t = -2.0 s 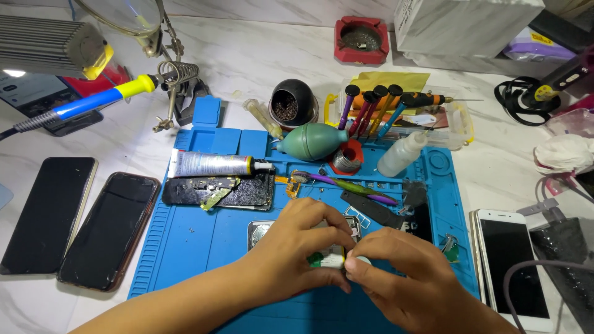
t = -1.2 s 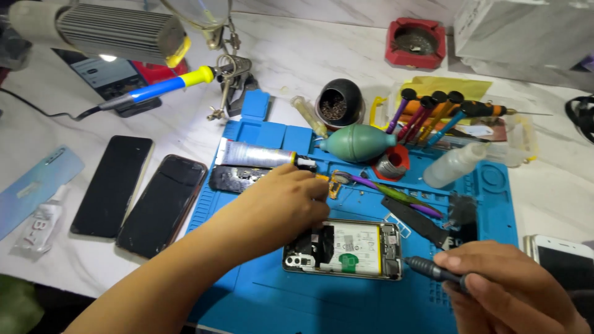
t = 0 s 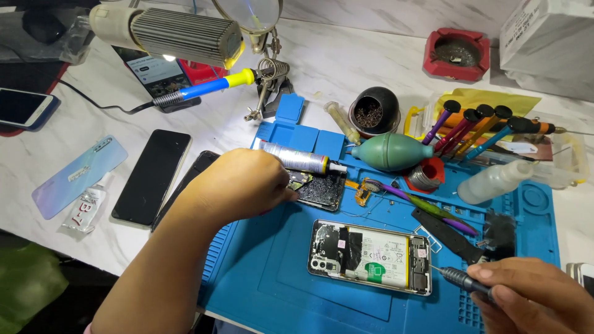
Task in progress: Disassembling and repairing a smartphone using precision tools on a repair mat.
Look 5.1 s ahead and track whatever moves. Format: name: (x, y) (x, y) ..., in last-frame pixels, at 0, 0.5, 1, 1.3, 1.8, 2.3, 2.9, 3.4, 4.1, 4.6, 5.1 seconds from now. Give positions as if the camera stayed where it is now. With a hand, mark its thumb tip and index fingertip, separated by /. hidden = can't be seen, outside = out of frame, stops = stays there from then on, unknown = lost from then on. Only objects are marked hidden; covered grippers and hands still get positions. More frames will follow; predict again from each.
opened smartphone with exposed battery: (370, 257) (377, 263) (383, 264) (370, 257) stops
dark gray precision screwdriver: (467, 281) (449, 267) (444, 253) (453, 240) (437, 243) (439, 244) (437, 246) (435, 244) (433, 244) (431, 249) (438, 245)
light blue phone back cover: (80, 176) (80, 176) (80, 176) (80, 176) (72, 175) (77, 177) (115, 151) (260, 190) (286, 140) (290, 136) (287, 134)
left hand: (294, 195)/(260, 198) (352, 304)/(400, 234) (357, 293)/(403, 241) (283, 183)/(282, 159) (65, 212)/(30, 171) (73, 207)/(40, 187) (66, 176)/(96, 190) (239, 198)/(227, 208) (242, 155)/(243, 140) (273, 151)/(266, 156) (373, 260)/(380, 269)
right hand: (478, 317)/(484, 277) (457, 287)/(453, 255) (447, 266)/(451, 225) (456, 240)/(440, 234) (440, 260)/(434, 220) (438, 259)/(433, 220) (441, 263)/(431, 223) (434, 256)/(424, 221) (433, 259)/(423, 227) (432, 265)/(424, 234) (431, 265)/(438, 222)

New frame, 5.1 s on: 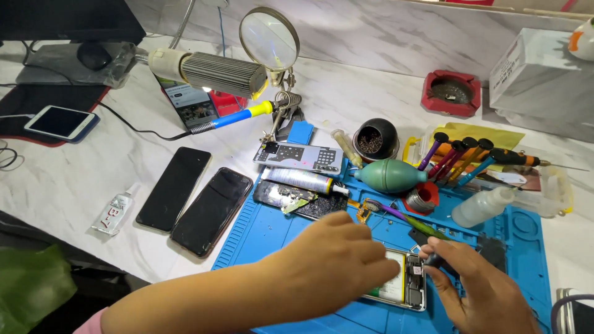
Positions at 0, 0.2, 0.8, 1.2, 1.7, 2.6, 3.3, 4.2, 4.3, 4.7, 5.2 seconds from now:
dark gray precision screwdriver: (434, 260) (442, 254) (450, 245) (450, 249) (460, 246) (466, 251) (465, 253) (475, 253) (485, 251) (455, 260) (441, 260)
left hand: (373, 266)/(379, 273) (403, 272)/(381, 272) (371, 219)/(364, 222) (379, 295)/(395, 249) (367, 303)/(396, 248) (365, 303)/(406, 251) (364, 300)/(403, 253) (362, 303)/(408, 251) (363, 306)/(409, 252) (363, 302)/(407, 252) (365, 290)/(417, 251)
right hand: (428, 280)/(433, 238) (432, 273)/(440, 231) (440, 259)/(464, 222) (440, 261)/(466, 231) (446, 256)/(479, 226) (451, 256)/(493, 233) (453, 261)/(488, 232) (467, 258)/(500, 239) (474, 255)/(510, 235) (446, 253)/(440, 231) (443, 254)/(435, 241)

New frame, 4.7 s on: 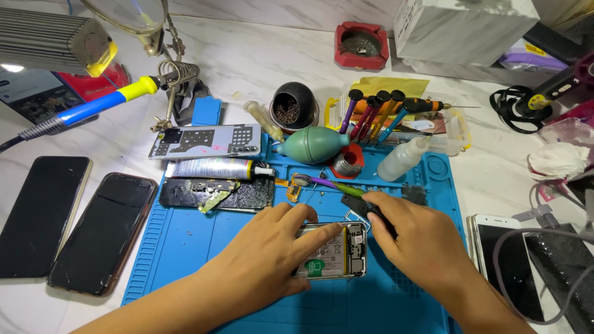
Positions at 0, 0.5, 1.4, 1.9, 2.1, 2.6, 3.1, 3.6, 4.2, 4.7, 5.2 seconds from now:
opened smartphone with exposed battery: (313, 250) (313, 252) (335, 221) (331, 225) (331, 226) (332, 226) (329, 228) (330, 229) stops
dark gray precision screwdriver: (382, 221) (370, 223) (389, 280) stops
left hand: (303, 290)/(336, 228) (303, 277)/(345, 225) (317, 234)/(312, 172) (284, 209)/(276, 213) (283, 207)/(274, 216) (290, 207)/(283, 212) (266, 201)/(286, 204) (264, 197)/(284, 200) (261, 197)/(281, 196) (265, 197)/(279, 181) (284, 212)/(289, 165)

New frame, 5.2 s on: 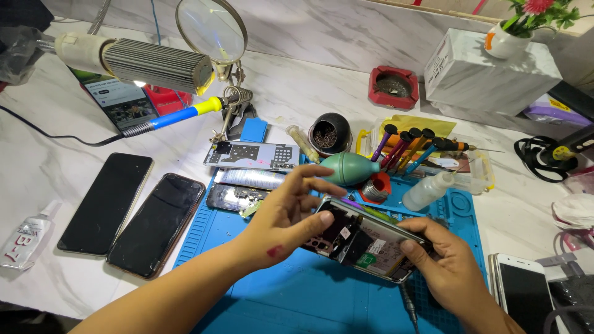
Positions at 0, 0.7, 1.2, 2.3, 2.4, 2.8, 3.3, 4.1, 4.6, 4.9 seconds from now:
opened smartphone with exposed battery: (366, 239) (372, 240) (375, 239) (382, 244) (383, 245) (381, 238) (383, 232) (381, 254) (377, 258) (358, 241)
left hand: (330, 215)/(334, 178) (330, 236)/(374, 223) (327, 241)/(371, 225) (327, 245)/(371, 230) (326, 246)/(373, 231) (328, 248)/(376, 227) (330, 260)/(377, 227) (323, 237)/(382, 242) (314, 242)/(374, 234) (345, 249)/(360, 230)
right hand: (405, 241)/(394, 227) (377, 279)/(370, 255) (359, 297)/(361, 264) (364, 284)/(354, 278) (362, 283)/(350, 284) (364, 286)/(352, 272) (356, 292)/(353, 264) (418, 259)/(442, 225) (420, 289)/(419, 268) (390, 267)/(388, 283)

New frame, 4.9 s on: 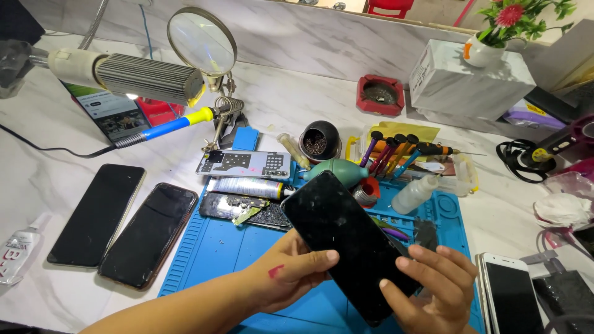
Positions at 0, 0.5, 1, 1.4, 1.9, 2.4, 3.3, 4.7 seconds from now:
opened smartphone with exposed battery: (349, 247) (295, 214) (273, 252) (268, 251) (273, 246) (301, 259) (322, 264) (324, 271)
black flat-handled pry tool: (374, 231) (374, 231) (388, 243) (387, 243) (383, 245) (421, 226) (423, 260) (423, 290)
left hand: (337, 255)/(351, 236) (292, 187)/(295, 187) (289, 208)/(307, 239) (289, 213)/(305, 247) (288, 212)/(298, 229) (286, 202)/(312, 217) (329, 228)/(339, 221) (335, 247)/(340, 245)
right hand: (380, 272)/(379, 287) (412, 228)/(411, 222) (400, 267)/(398, 241) (400, 263)/(392, 236) (395, 262)/(385, 244) (409, 243)/(425, 230) (376, 236)/(376, 227) (370, 270)/(381, 254)

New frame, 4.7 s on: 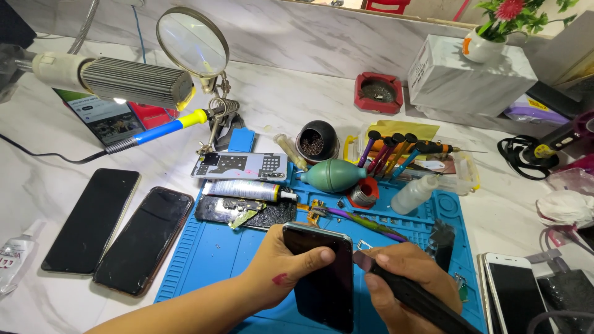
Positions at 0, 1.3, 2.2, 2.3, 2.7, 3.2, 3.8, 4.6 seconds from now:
opened smartphone with exposed battery: (321, 276) (319, 276) (320, 274) (320, 272) (310, 256) (309, 254) (307, 250) (304, 245)
black flat-handled pry tool: (420, 299) (395, 307) (412, 304) (405, 305) (405, 303) (398, 301) (383, 301) (387, 277)
left hand: (332, 251)/(338, 248) (332, 255)/(313, 264) (328, 248)/(328, 245) (327, 247)/(328, 244) (306, 219)/(307, 218) (309, 221)/(309, 216) (311, 218)/(298, 229) (304, 208)/(303, 211)
right hand: (368, 275)/(378, 258) (363, 280)/(370, 279) (360, 273)/(366, 269) (360, 275)/(365, 275) (363, 275)/(368, 272) (348, 267)/(351, 261) (346, 266)/(346, 262) (343, 261)/(342, 259)

